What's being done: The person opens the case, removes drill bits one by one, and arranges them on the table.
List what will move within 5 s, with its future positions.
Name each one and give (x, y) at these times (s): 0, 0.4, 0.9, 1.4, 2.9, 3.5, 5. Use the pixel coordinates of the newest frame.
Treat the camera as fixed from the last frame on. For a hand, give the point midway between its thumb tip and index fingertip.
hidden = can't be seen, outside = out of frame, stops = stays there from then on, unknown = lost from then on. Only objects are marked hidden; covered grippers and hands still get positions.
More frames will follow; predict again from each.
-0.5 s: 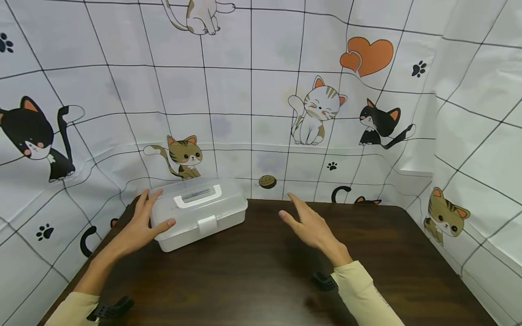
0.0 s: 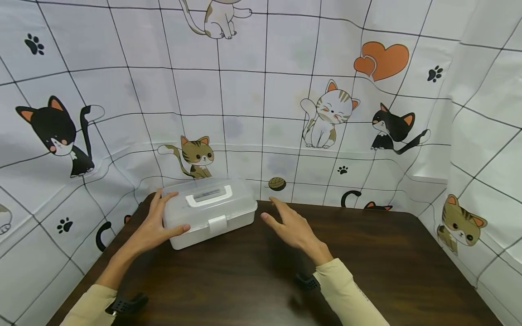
white plastic case with clear lid: (210, 214) (211, 214) (211, 214) (211, 215) (211, 214) (211, 214) (215, 223)
right hand: (263, 204) (249, 210) (229, 220) (219, 224) (219, 229) (224, 237) (256, 199)

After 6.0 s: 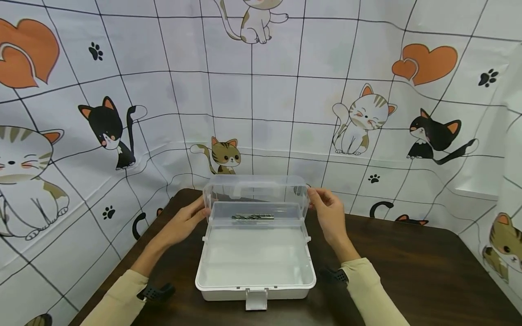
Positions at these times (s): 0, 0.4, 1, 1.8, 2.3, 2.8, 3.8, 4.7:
left hand: (208, 199) (208, 199) (209, 213) (207, 206) (218, 201) stops
right hand: (305, 192) (298, 202) (295, 212) (296, 217) (299, 188) (267, 187) (262, 194) (267, 185)

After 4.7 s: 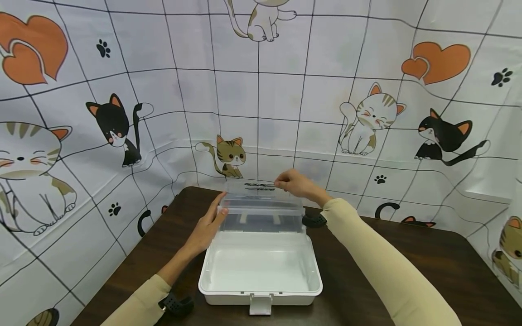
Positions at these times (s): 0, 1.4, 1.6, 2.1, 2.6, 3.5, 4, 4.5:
dark twist drill bit: (260, 185) (337, 224) stops
dark twist drill bit: (261, 189) (261, 189) (261, 189) (261, 189) (261, 189) (261, 190) (260, 192) (271, 188)
right hand: (272, 184) (348, 226) (347, 228) (346, 227) (306, 190) (267, 191) (268, 193) (281, 186)

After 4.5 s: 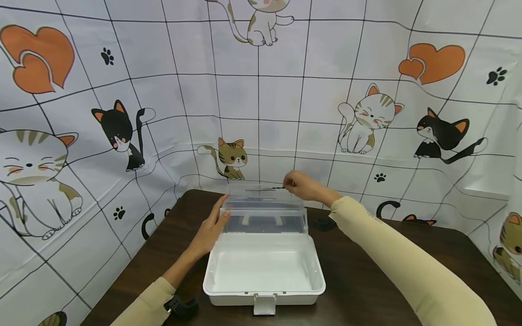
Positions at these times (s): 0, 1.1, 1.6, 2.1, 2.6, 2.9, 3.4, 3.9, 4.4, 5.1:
dark twist drill bit: (272, 188) (340, 220) (337, 225) stops
right hand: (282, 187) (347, 220) (344, 228) (343, 228) (342, 228) (335, 218) (300, 194) (274, 190) (270, 194) (269, 195)

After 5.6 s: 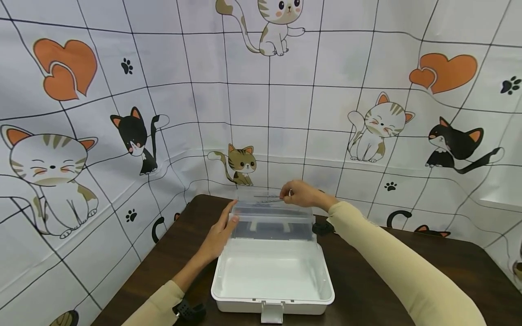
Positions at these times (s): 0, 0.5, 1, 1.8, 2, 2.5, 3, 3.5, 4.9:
thin silver drill bit: (268, 197) (280, 196) (296, 195) (333, 207) (338, 218) (347, 236) stops
right hand: (279, 199) (289, 195) (305, 195) (343, 208) (347, 218) (355, 237) (356, 238) (357, 238) (319, 193)

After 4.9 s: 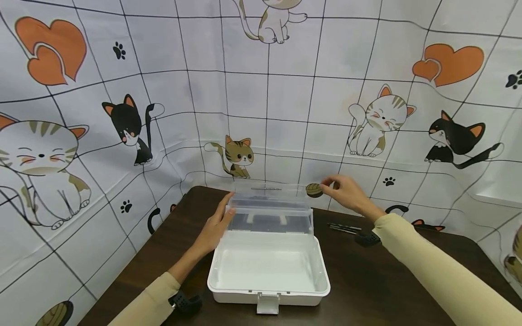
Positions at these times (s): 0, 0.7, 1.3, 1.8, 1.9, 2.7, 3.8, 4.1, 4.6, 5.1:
thin silver drill bit: (268, 189) (268, 189) (268, 189) (263, 190) (264, 190) (265, 190) (311, 189) (329, 198) (343, 227) (342, 230)
right hand: (317, 187) (275, 188) (271, 195) (271, 196) (271, 196) (273, 193) (320, 190) (336, 199) (349, 228) (349, 231)

